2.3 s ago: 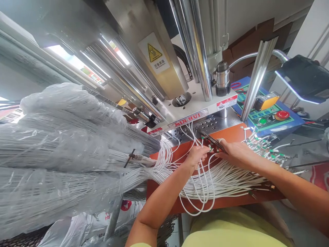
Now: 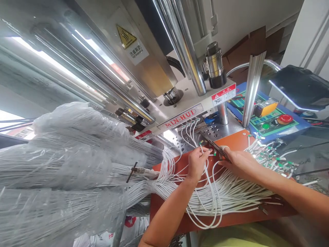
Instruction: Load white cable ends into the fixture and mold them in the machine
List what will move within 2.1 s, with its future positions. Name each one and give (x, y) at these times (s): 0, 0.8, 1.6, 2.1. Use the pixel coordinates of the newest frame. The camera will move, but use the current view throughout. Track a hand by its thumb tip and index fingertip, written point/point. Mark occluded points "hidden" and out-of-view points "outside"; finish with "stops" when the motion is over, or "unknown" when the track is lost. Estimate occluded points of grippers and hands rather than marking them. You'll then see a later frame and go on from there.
left hand: (210, 150)/(208, 151) (208, 152)/(211, 153) (208, 148)/(210, 147) (202, 145)/(203, 143)
right hand: (221, 160)/(222, 153) (222, 160)/(223, 153) (222, 161)/(224, 156) (223, 159)/(229, 158)

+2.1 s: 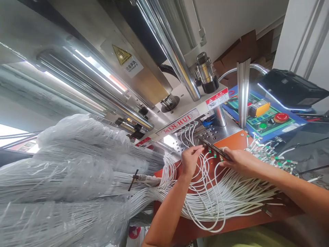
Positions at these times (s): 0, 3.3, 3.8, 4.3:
long dark metal fixture bar: (217, 151) (245, 157) stops
small bunch of white cables: (212, 190) (203, 180) stops
small bunch of white cables: (188, 137) (191, 145) stops
left hand: (202, 148)/(202, 146) (187, 135)/(192, 137) (186, 134)/(192, 136) (193, 133)/(198, 142)
right hand: (222, 162)/(228, 160) (241, 149)/(236, 147) unknown

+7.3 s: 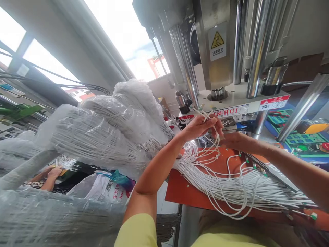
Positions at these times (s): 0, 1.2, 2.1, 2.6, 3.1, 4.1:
long dark metal fixture bar: (267, 171) (267, 171) (267, 171) (267, 171) (267, 171) (250, 159)
long dark metal fixture bar: (225, 139) (246, 138) stops
small bunch of white cables: (243, 185) (243, 185) (243, 185) (243, 185) (243, 185) (234, 194)
small bunch of white cables: (210, 123) (183, 130) hidden hidden hidden hidden
single white cable: hidden (228, 137) (288, 216) (279, 159) (256, 141) (263, 143)
left hand: (218, 119)/(223, 128) (178, 112)/(178, 121) (233, 163)/(242, 160) (248, 149)/(250, 145) (224, 151)/(225, 142) (243, 158)/(247, 149)
right hand: (223, 146)/(217, 144) (244, 147)/(243, 149) outside (317, 166)/(305, 158) (281, 154)/(274, 144) (263, 172)/(259, 162)

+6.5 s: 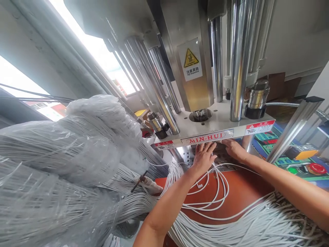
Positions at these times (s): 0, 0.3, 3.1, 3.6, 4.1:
small bunch of white cables: (216, 182) (218, 183) (214, 172) stops
left hand: (216, 156)/(216, 145) (215, 154)/(216, 145) outside/(194, 244) outside unknown

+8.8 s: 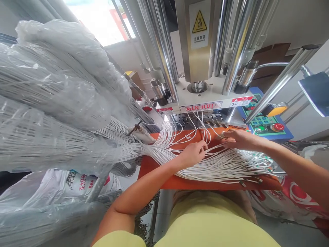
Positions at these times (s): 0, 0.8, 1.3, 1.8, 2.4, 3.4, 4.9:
long dark metal fixture bar: (225, 125) (225, 125) (225, 125) (225, 125) (225, 125) (222, 129) (223, 136)
small bunch of white cables: (212, 148) (210, 149) (224, 158) (213, 159) (217, 164) (207, 149) (212, 149)
left hand: (204, 152)/(207, 151) (202, 154)/(202, 159) (236, 181)/(234, 150) (221, 155)/(224, 159) (231, 154)/(229, 158) (218, 140)/(216, 143) (223, 148)/(222, 150)
right hand: (225, 144)/(220, 141) (229, 151)/(228, 157) (232, 167)/(234, 173) (237, 142)/(226, 140) (232, 148)/(223, 145) (232, 137)/(230, 136) (227, 146)/(229, 148)

